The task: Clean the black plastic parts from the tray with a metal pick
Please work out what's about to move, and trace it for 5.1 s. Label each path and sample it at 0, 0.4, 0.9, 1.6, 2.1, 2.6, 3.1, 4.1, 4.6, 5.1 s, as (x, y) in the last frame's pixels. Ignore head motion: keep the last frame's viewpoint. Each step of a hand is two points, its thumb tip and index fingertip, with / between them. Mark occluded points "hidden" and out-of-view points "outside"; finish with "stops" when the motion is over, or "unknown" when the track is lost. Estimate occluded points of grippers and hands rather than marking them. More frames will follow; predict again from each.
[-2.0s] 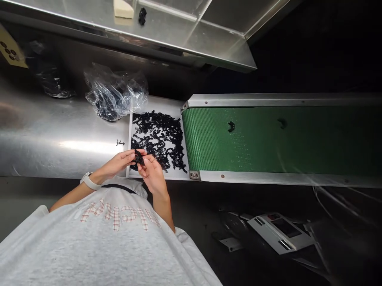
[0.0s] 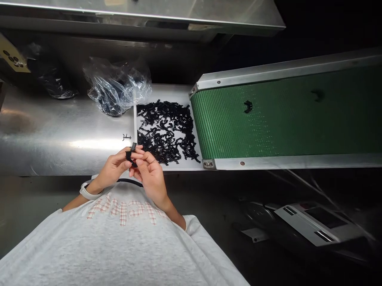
bunch of black plastic clips: (132, 155) (118, 150) (117, 151) (124, 153) (128, 158) (126, 162) (130, 173) stops
thin metal pick: hidden hidden hidden hidden hidden (153, 159) (161, 182) (158, 191) stops
left hand: (129, 163)/(138, 158) (113, 151)/(120, 155) (111, 151)/(117, 156) (119, 154)/(126, 160) (119, 159)/(127, 164) (115, 164)/(124, 167) (120, 175)/(131, 188) (126, 180)/(136, 192) (129, 181)/(141, 189) (129, 181)/(139, 191)
right hand: (137, 156)/(135, 162) (143, 154)/(145, 152) (140, 163)/(142, 159) (153, 150)/(157, 161) (139, 157)/(143, 169) (165, 152)/(148, 158) (155, 184)/(143, 182) (141, 187)/(141, 187) (140, 182)/(139, 183) (138, 182)/(139, 185)

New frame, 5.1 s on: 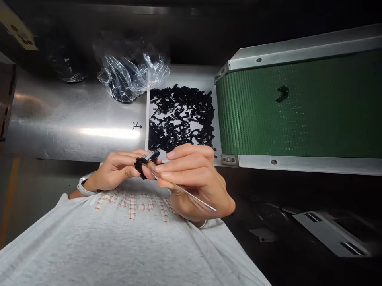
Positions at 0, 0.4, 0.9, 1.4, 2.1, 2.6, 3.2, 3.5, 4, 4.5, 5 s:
bunch of black plastic clips: (145, 164) (144, 164) (146, 166) (147, 166) (146, 164) (145, 164) (144, 178) (141, 180) (144, 171) (141, 163) (142, 163)
thin metal pick: (181, 188) (181, 188) (184, 189) (185, 188) (183, 182) (183, 184) (201, 155) (161, 156) (206, 155) (185, 184) (185, 184)
left hand: (141, 173)/(152, 184) (140, 172)/(139, 189) (144, 175)/(148, 186) (143, 174)/(149, 186) (145, 173)/(144, 187) (143, 171)/(149, 185) (133, 171)/(130, 194) (140, 175)/(136, 196) (134, 162)/(130, 182) (129, 158)/(128, 177) (129, 158)/(137, 176)
right hand: (153, 175)/(155, 178) (161, 175)/(150, 179) (157, 178)/(158, 182) (151, 177)/(159, 179) (163, 175)/(154, 173) (165, 172)/(151, 176) (182, 158)/(173, 158) (138, 172)/(146, 172) (198, 151)/(175, 147) (166, 175)/(157, 174) (165, 172)/(159, 174)

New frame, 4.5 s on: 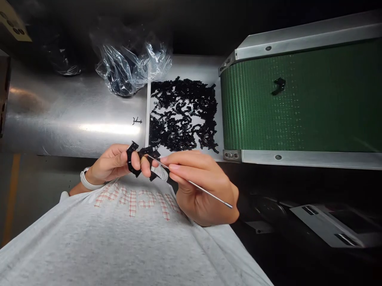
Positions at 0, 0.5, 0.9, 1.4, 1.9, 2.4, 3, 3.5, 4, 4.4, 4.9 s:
bunch of black plastic clips: (142, 159) (143, 159) (143, 159) (143, 159) (143, 157) (142, 156) (143, 157) (143, 157) (140, 150) (141, 153) (142, 154)
thin metal pick: (190, 181) (190, 181) (187, 188) (184, 185) (185, 179) (185, 175) (185, 175) (184, 175) (211, 191) (198, 186) (196, 186)
left hand: (129, 154)/(129, 174) (129, 154)/(137, 173) (129, 156)/(138, 178) (132, 160)/(133, 184) (133, 157)/(136, 179) (132, 157)/(134, 176) (132, 157)/(139, 175) (134, 156)/(137, 177) (130, 149)/(136, 166) (127, 152)/(135, 170) (129, 154)/(136, 172)
right hand: (169, 172)/(159, 171) (168, 169)/(161, 171) (164, 168)/(161, 172) (169, 166)/(160, 172) (169, 162)/(159, 168) (170, 161)/(161, 167) (164, 159)/(163, 168) (158, 157)/(164, 166) (190, 160)/(176, 175) (184, 162)/(170, 173) (181, 161)/(170, 173)

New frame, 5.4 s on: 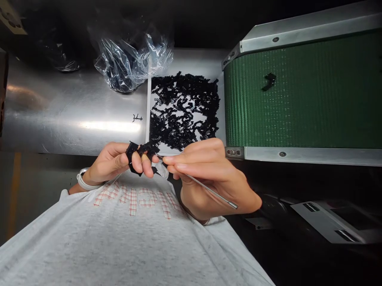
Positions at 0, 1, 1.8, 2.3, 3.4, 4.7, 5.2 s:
thin metal pick: (199, 183) (197, 181) (196, 183) (200, 175) (179, 149) (178, 148) (179, 145)
left hand: (127, 155)/(139, 174) (131, 158)/(140, 179) (133, 162)/(143, 181) (132, 163)/(143, 183) (129, 154)/(138, 176) (135, 155)/(136, 176) (135, 152)/(134, 174)
right hand: (174, 160)/(169, 168) (179, 163)/(172, 171) (162, 164)/(173, 175) (178, 162)/(171, 168) (153, 156)/(159, 160) (153, 157)/(155, 158) (148, 158)/(155, 156)

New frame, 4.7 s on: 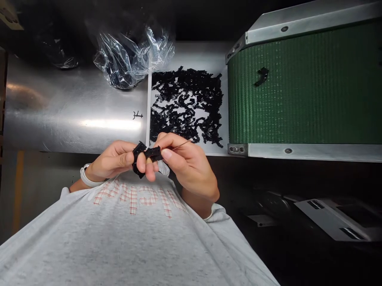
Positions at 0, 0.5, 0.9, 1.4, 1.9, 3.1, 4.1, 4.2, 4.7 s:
bunch of black plastic clips: (146, 157) (145, 155) (143, 153) (142, 154) (145, 159) (157, 162) (156, 158) (158, 159) (158, 156)
thin metal pick: (180, 145) (181, 142) (178, 140) (175, 142) (182, 146) (211, 139) (232, 143) (229, 146) (219, 140)
left hand: (135, 152)/(137, 174) (134, 150)/(134, 172) (133, 148)/(134, 170) (131, 147)/(127, 168) (129, 138)/(120, 157) (135, 139)/(139, 163) (137, 140)/(142, 164) (135, 141)/(140, 164) (142, 155)/(153, 170)
right hand: (154, 154)/(156, 155) (148, 156)/(156, 153) (149, 149)/(156, 151) (149, 152)/(152, 150) (155, 141)/(158, 152) (170, 134)/(169, 153) (186, 139)/(174, 150) (189, 142)/(175, 151) (184, 140)/(171, 142)

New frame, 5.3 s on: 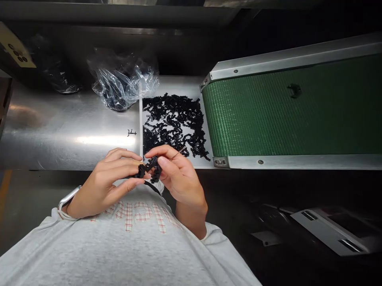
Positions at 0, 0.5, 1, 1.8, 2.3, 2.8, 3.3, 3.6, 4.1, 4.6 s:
bunch of black plastic clips: (150, 169) (149, 170) (146, 168) (146, 171) (145, 174) (136, 157) (135, 155) (139, 166) (139, 164) (140, 163)
thin metal pick: (178, 153) (174, 153) (174, 153) (171, 155) (166, 156) (165, 178) (163, 203) (168, 189) (170, 181) hidden
left hand: (142, 180)/(154, 179) (145, 178)/(153, 182) (133, 165)/(141, 170) (136, 167)/(141, 182) (139, 177)/(141, 188) (131, 154)/(138, 165) (132, 156)/(138, 165) (146, 172)/(146, 181) stops
right hand: (157, 155)/(145, 157) (154, 156)/(149, 160) (155, 157)/(151, 162) (153, 160)/(148, 164) (148, 158)/(143, 160) (150, 177)/(131, 171) (151, 177)/(130, 174) (153, 169)/(133, 159) (153, 169)/(135, 165) (148, 167)/(136, 168)

